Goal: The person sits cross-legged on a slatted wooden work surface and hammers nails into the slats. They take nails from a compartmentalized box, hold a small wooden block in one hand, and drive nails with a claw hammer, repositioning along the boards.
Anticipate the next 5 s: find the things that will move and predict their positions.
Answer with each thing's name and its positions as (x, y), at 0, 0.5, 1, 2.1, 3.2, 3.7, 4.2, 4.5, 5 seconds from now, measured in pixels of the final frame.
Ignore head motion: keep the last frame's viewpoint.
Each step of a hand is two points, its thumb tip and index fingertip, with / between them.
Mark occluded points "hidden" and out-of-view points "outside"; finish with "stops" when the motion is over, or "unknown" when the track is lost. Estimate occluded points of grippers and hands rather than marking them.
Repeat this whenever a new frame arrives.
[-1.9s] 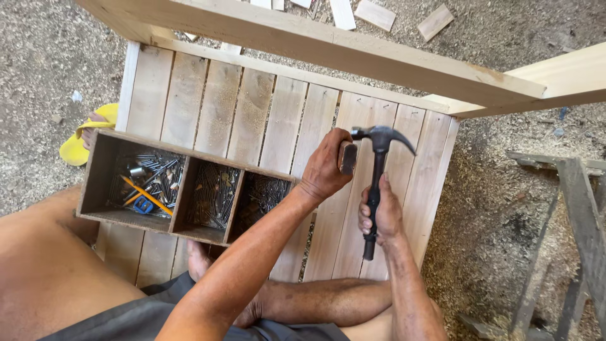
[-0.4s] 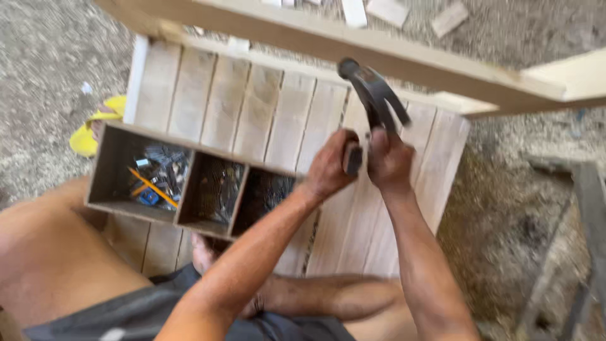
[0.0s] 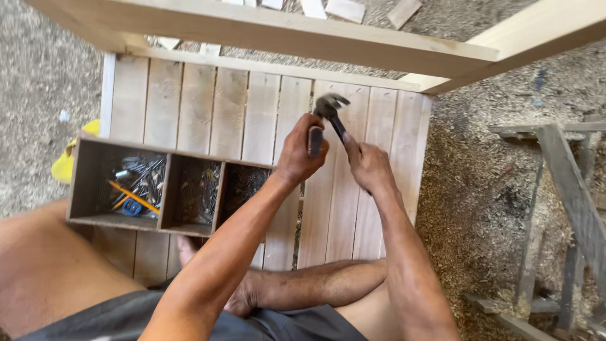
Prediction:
black claw hammer: (341, 131) (408, 150) (419, 149) (386, 195) (375, 191) (412, 125) (341, 106) (346, 110) (362, 158)
dark reddish wooden block: (315, 140) (319, 149) (314, 147) (345, 148) (345, 150) (345, 164) (340, 166) (342, 170) (354, 188)
left hand: (322, 139)/(319, 126) (338, 145)/(334, 134) (334, 144)/(330, 133) (354, 149)/(349, 135) (354, 154)/(347, 136) (346, 156)/(346, 140) (348, 155)/(345, 141) (347, 156)/(346, 142) (358, 176)/(358, 162)
right hand: (348, 137)/(356, 165) (412, 160)/(392, 181) (422, 166)/(398, 183) (393, 220)/(380, 228) (382, 213)/(373, 208) (393, 151)/(379, 158) (345, 116)/(350, 137) (348, 119)/(352, 133) (368, 169)/(365, 196)

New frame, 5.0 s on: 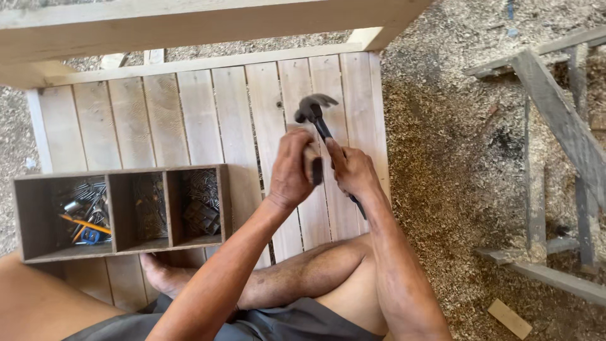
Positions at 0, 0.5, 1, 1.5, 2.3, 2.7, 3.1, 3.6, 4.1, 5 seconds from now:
black claw hammer: (324, 133) (364, 117) (376, 109) (364, 97) (375, 97) (366, 93) (342, 87) (341, 98) (346, 101) (306, 92)
dark reddish wooden block: (313, 166) (283, 156) (295, 111) (296, 107) (311, 120) (315, 123) (317, 125) (242, 121) (275, 120) (271, 123)
left hand: (315, 152)/(310, 136) (291, 139)/(289, 131) (312, 104)/(310, 105) (312, 108)/(310, 100) (319, 111)/(317, 97) (323, 115)/(319, 98) (323, 116)/(319, 98) (264, 112)/(258, 103) (283, 119)/(279, 107) (283, 120)/(278, 106)
right hand: (332, 143)/(338, 172) (367, 131)/(358, 157) (378, 122)/(365, 150) (368, 109)/(356, 137) (364, 122)/(351, 130) (359, 119)/(346, 126) (345, 110)/(342, 123) (340, 110)/(339, 133) (350, 112)/(340, 132) (314, 119)/(317, 124)

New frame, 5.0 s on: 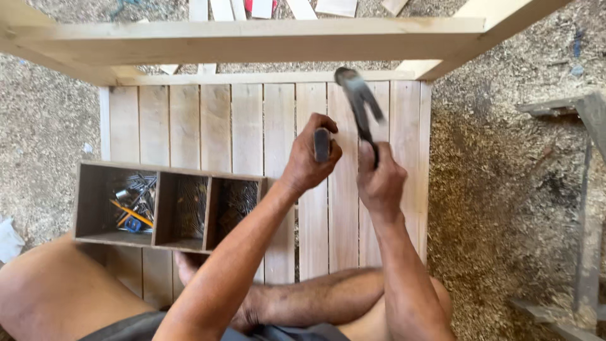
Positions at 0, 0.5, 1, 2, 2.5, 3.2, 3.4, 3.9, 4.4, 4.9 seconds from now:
black claw hammer: (362, 118) (387, 120) (359, 114) (270, 173) (252, 148) (276, 196) (294, 212) (334, 221) (352, 217) (354, 227)
dark reddish wooden block: (322, 144) (325, 146) (333, 148) (190, 192) (221, 196) (200, 252) (187, 262) (222, 214) (277, 158) (260, 195)
three-compartment wooden nail box: (169, 208) (169, 208) (169, 208) (158, 203) (180, 191) (198, 187) (192, 194) (205, 159) (249, 115) (243, 114)
left hand: (334, 142)/(331, 129) (335, 144)/(332, 129) (344, 145)/(339, 125) (217, 190)/(184, 180) (249, 195)/(229, 173) (231, 227)/(226, 218) (216, 235)/(208, 229) (243, 207)/(236, 196) (295, 158)/(278, 132) (313, 146)/(313, 140)
right hand: (367, 146)/(367, 150) (380, 143)/(378, 137) (355, 130)/(365, 143) (272, 183)/(300, 200) (282, 172)/(302, 187) (275, 209)/(304, 233) (291, 226)/(320, 242) (333, 231)/(342, 255) (351, 234)/(356, 246) (354, 244)/(355, 260)

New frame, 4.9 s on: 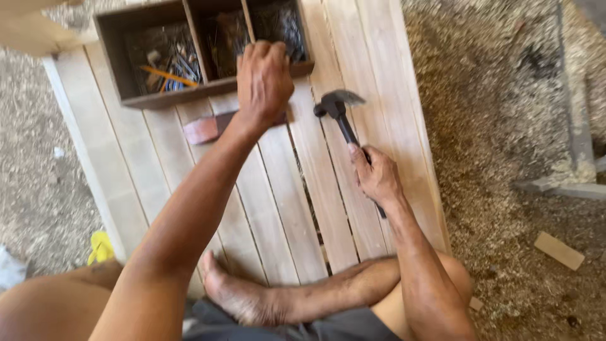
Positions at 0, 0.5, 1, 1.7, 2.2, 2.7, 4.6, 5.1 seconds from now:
black claw hammer: (347, 133) (390, 113) (401, 123) (432, 134) (415, 138) (433, 136) (349, 126) (364, 128)
left hand: (284, 60)/(282, 55) (261, 31)/(268, 31) (267, 24)/(270, 24) (381, 110)/(392, 104) (391, 110)/(399, 103) (391, 110)/(396, 108) (282, 15)/(285, 13) (275, 15)/(275, 8)
right hand: (351, 147)/(357, 167) (390, 130)/(391, 145) (400, 141)/(399, 158) (424, 151)/(416, 165) (417, 162)/(411, 177) (427, 161)/(420, 176) (354, 144)/(361, 155) (366, 143)/(364, 164)

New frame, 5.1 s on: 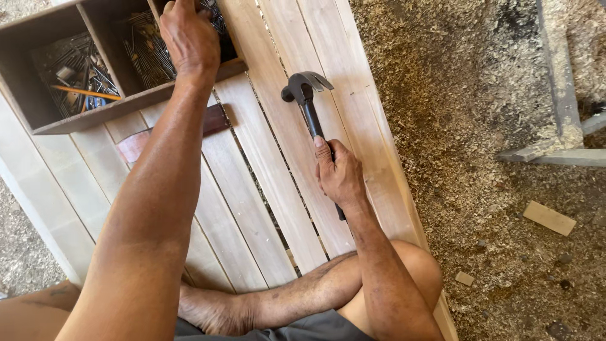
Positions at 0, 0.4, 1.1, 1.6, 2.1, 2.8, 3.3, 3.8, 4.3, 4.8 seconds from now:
black claw hammer: (313, 123) (315, 122) (346, 128) (358, 126) (366, 133) (318, 121) (298, 131) (297, 129) (324, 127) (328, 132)
left hand: (200, 4)/outside outside/(196, 1) (260, 57)/(264, 52) (315, 107)/(319, 104) (316, 108)/(319, 104) (213, 21)/(210, 14) unknown
right hand: (316, 139)/(320, 162) (318, 139)/(321, 160) (343, 153)/(347, 166) (355, 153)/(353, 169) (355, 160)/(357, 171) (319, 149)/(328, 162) (296, 148)/(317, 162) (296, 147)/(316, 159) (321, 149)/(324, 172) (326, 162)/(333, 176)

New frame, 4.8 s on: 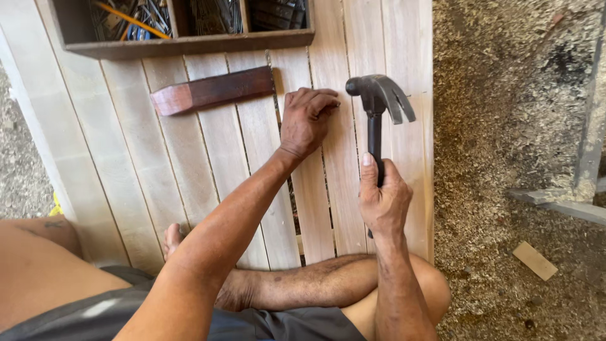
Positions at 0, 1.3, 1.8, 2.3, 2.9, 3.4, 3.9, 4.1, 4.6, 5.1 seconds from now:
black claw hammer: (375, 133) (358, 139) (321, 122) (324, 120) (346, 122) (341, 134) (344, 141) (330, 141) (323, 126) (325, 122)
right hand: (368, 163)/(366, 178) (356, 163)/(361, 178) (322, 142)/(333, 161) (323, 140)/(336, 158) (345, 148)/(341, 170) (340, 165)/(343, 179) (338, 170)/(344, 181) (334, 161)/(343, 174) (325, 143)/(337, 161) (324, 140)/(337, 157)

